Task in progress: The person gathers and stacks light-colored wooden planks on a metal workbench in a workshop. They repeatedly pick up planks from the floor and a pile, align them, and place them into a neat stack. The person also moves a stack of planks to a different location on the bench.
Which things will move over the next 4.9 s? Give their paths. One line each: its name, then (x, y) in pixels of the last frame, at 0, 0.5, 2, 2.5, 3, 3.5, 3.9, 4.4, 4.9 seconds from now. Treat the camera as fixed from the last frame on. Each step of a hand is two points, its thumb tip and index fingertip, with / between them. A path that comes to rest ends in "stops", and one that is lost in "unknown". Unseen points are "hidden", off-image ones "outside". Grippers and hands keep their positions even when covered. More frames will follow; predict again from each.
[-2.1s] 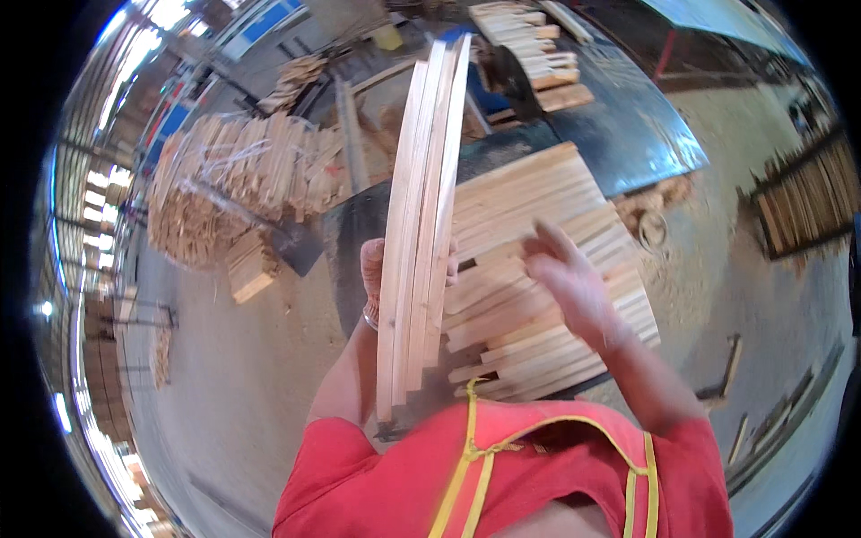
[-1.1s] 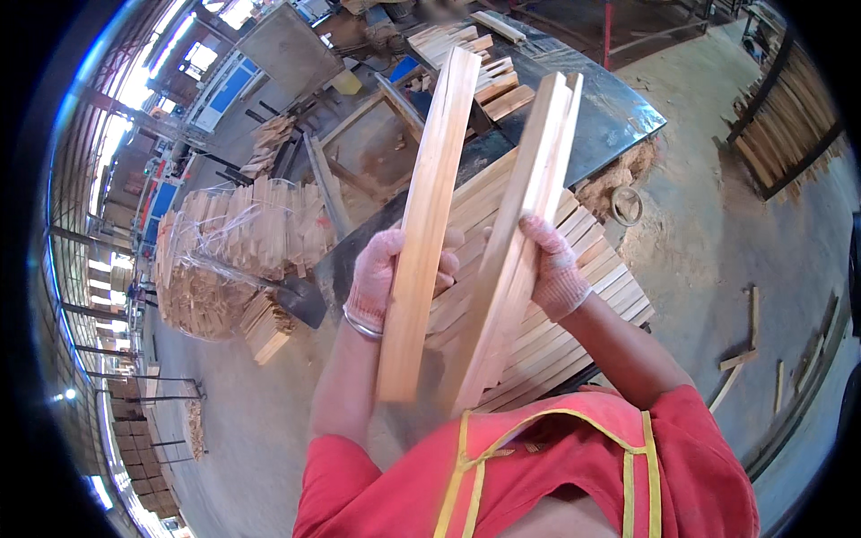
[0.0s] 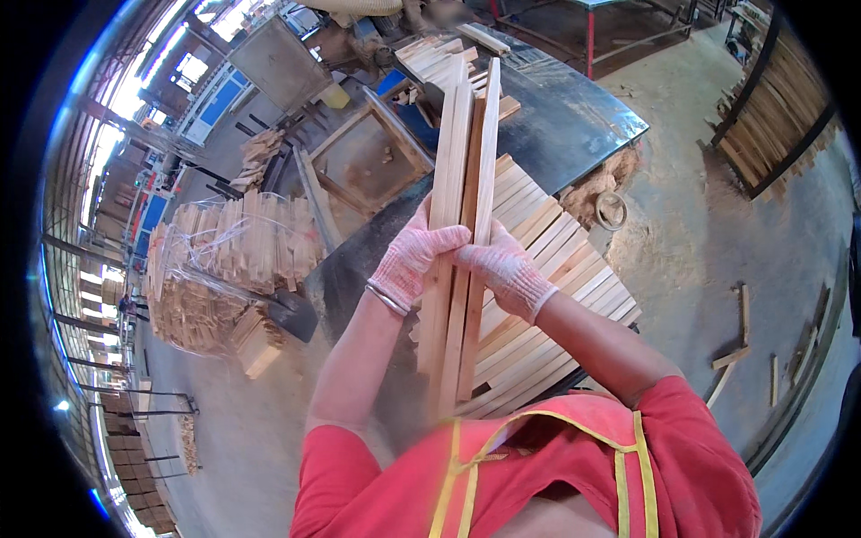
small bundle of wooden planks: (460, 235) (434, 252) (444, 244) (438, 256) (444, 248) (442, 173) (455, 168) (457, 171) (438, 157)
large batch of wooden planks: (538, 296) (538, 296) (538, 296) (538, 296) (538, 296) (538, 296) (538, 296) (538, 296) (477, 209)
dark sliding saw table: (347, 276) (347, 276) (347, 276) (347, 276) (347, 276) (347, 276) (347, 276) (347, 276) (403, 283)
left hand: (465, 230)/(457, 193) (395, 229)/(433, 216) (450, 205)/(451, 197) (464, 241)/(432, 210) (457, 257)/(437, 212) (442, 196)/(438, 152) (470, 180)/(455, 145) (427, 187)/(405, 188) (420, 179)/(402, 167)
right hand: (449, 249)/(460, 223) (470, 250)/(458, 240) (434, 264)/(460, 237) (426, 264)/(433, 254) (428, 275)/(426, 263) (534, 337)/(526, 292) (545, 348)/(542, 310) (585, 345)/(578, 311) (536, 326)/(525, 301)

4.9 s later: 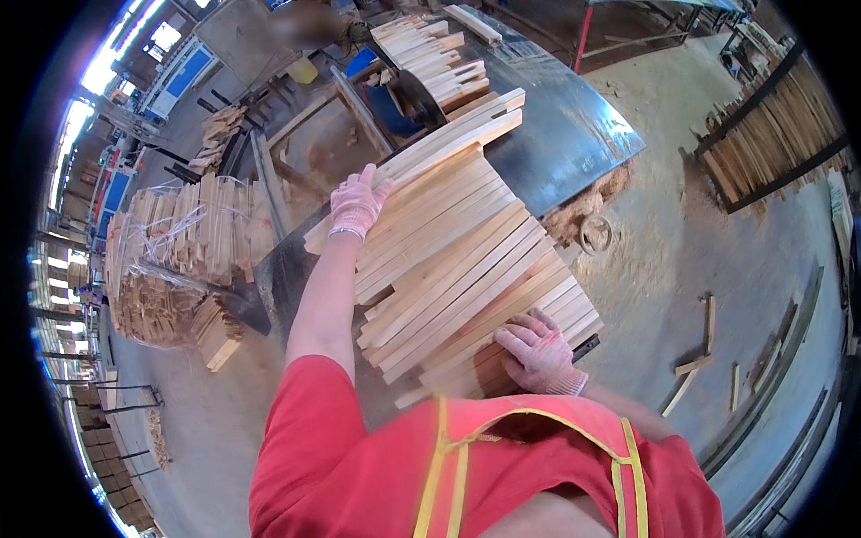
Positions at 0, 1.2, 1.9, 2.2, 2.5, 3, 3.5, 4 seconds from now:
small bundle of wooden planks: (410, 159) (381, 117) (388, 181) hidden hidden hidden hidden hidden
large batch of wooden planks: (464, 269) (414, 188) (456, 294) (474, 327) (444, 337) (420, 346) (413, 343) (433, 351)
dark sliding saw table: (370, 323) (330, 223) (358, 334) (433, 344) stops
left hand: (388, 184)/(369, 168) (357, 134)/(341, 122) (387, 186)/(371, 178) (399, 216)/(391, 211) (348, 243)/(337, 238) (329, 378)/(330, 381) (437, 354)/(395, 349) (621, 296)/(567, 243)
right hand: (511, 361)/(501, 337) (447, 268)/(435, 239) (595, 348)/(590, 350) (623, 362)/(608, 366) (607, 316)/(591, 311) (501, 203)/(495, 194) (424, 328)/(437, 281) (585, 204)/(565, 182)

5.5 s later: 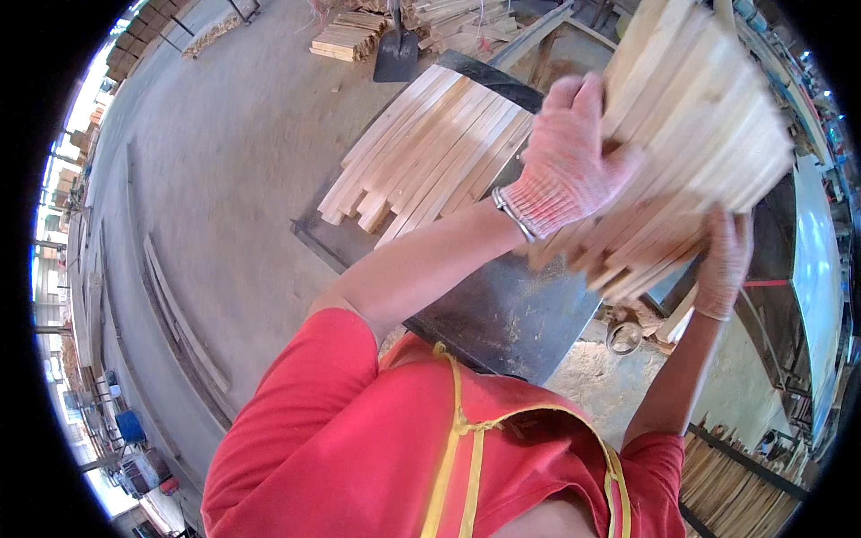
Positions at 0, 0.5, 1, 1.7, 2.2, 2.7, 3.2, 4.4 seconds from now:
large batch of wooden planks: (666, 155) (554, 240) (545, 238) stops
pale wooden plank: hidden hidden hidden (444, 119) (739, 288) hidden hidden hidden
left hand: (622, 157)/(586, 82) (483, 222)/(494, 197) (402, 161)/(396, 131) (400, 168)/(411, 139) (479, 187)/(507, 150) (365, 122)/(349, 102) (385, 140)/(379, 139) (348, 156)/(368, 135)
right hand: (710, 206)/(717, 194) (599, 300)/(609, 274) (541, 156)/(549, 123) (475, 95)/(479, 65) (701, 313)/(711, 317) (609, 188)/(636, 163) (493, 117)/(519, 104) (481, 218)/(487, 179)

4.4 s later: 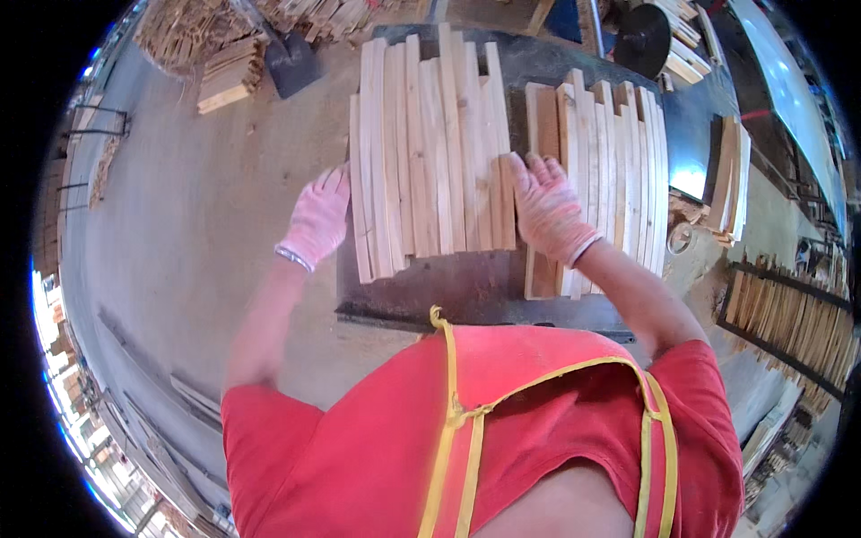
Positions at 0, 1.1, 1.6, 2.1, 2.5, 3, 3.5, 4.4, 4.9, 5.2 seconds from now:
large batch of wooden planks: (605, 188) (605, 188) (609, 211) (653, 204) (777, 240) (777, 240) (656, 206) (709, 222) (713, 219) (770, 191)
second batch of wooden planks: (430, 155) (442, 145) (442, 145) (442, 145) (442, 145) (442, 145) (414, 149) (606, 144) stops
pale wooden plank: (542, 188) (599, 200) hidden hidden hidden hidden hidden hidden hidden hidden
pale wooden plank: hidden hidden hidden (549, 175) (610, 186) (727, 176) stops
left hand: (340, 206)/(347, 171) (552, 187)/(540, 137) (559, 201)/(528, 157) (575, 256)/(574, 208) (623, 203)/(607, 158) (603, 186)/(599, 133) (338, 136)/(316, 137) (537, 263)/(522, 229) (549, 220)/(527, 181) (544, 179)/(526, 114)
right hand: (528, 199)/(513, 155) (679, 144)/(689, 104) (625, 236)/(632, 213) (591, 145)/(590, 129) (653, 237)/(667, 173) (735, 192)/(743, 186) (634, 232)/(649, 204) (639, 231)/(659, 210) (649, 219)/(654, 215) (631, 197)/(640, 186)

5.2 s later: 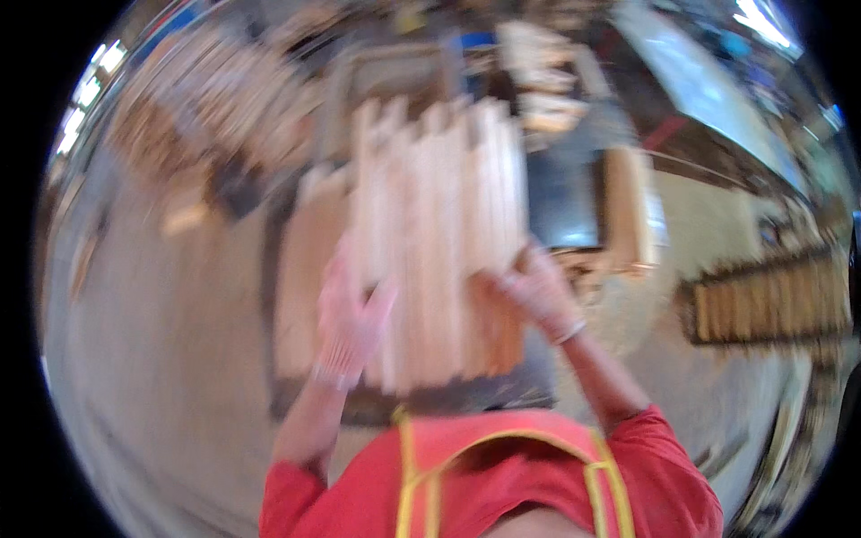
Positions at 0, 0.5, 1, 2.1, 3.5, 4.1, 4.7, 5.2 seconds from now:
large batch of wooden planks: (437, 242) (343, 257) (413, 272) hidden hidden hidden hidden hidden
left hand: (381, 287)/(352, 239) (283, 291)/(272, 271) (287, 265)/(278, 255) (674, 422)/(705, 406) (663, 516)/(658, 513) (669, 515)/(664, 513) (599, 491)/(598, 487) (571, 471)/(573, 460)
right hand: (477, 276)/(503, 259) (382, 274)/(416, 246) (429, 290)/(450, 265) unknown

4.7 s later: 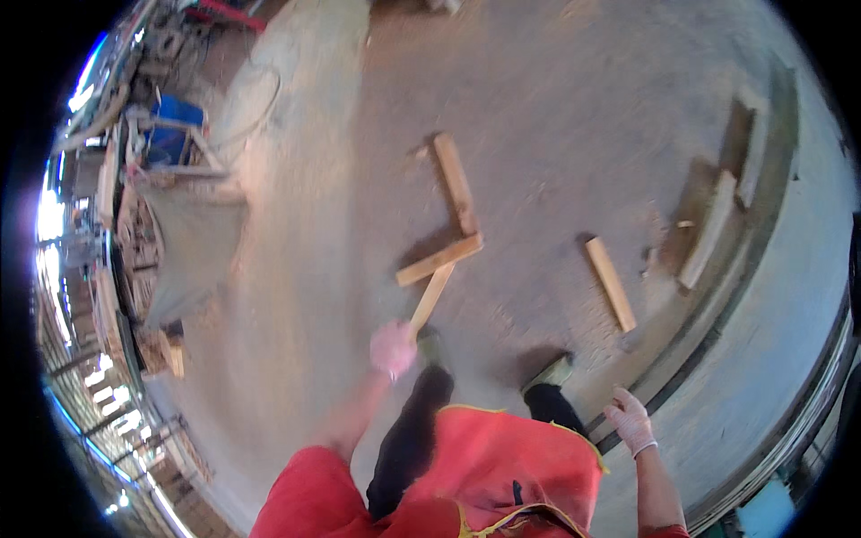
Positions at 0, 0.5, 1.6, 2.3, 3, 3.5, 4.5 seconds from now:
thin wooden strip: (430, 299) (433, 300) (437, 237) (528, 324) (417, 370) (133, 391) (105, 226)
short wooden plank: (439, 260) (439, 260) (427, 209) (526, 327) (429, 376) (127, 416) (94, 233)
knotted wooden plank: (455, 183) (455, 183) (455, 183) (445, 200) (379, 367) (140, 399) (98, 325)
narrow wooden plank: (611, 284) (611, 284) (543, 330) (529, 325) (426, 378) (139, 407) (105, 226)
left hand: (413, 342)/(408, 335) (437, 319)/(430, 302) (451, 239)/(432, 222) (481, 227)/(448, 220) (417, 417)/(407, 357) (155, 443)/(151, 378) (112, 337)/(112, 334)
right hand: (607, 411)/(612, 399) (597, 319)/(609, 304) (539, 339)/(548, 323) (525, 333)/(532, 318) (417, 396)/(450, 353) (134, 431)/(133, 384) (101, 241)/(109, 223)

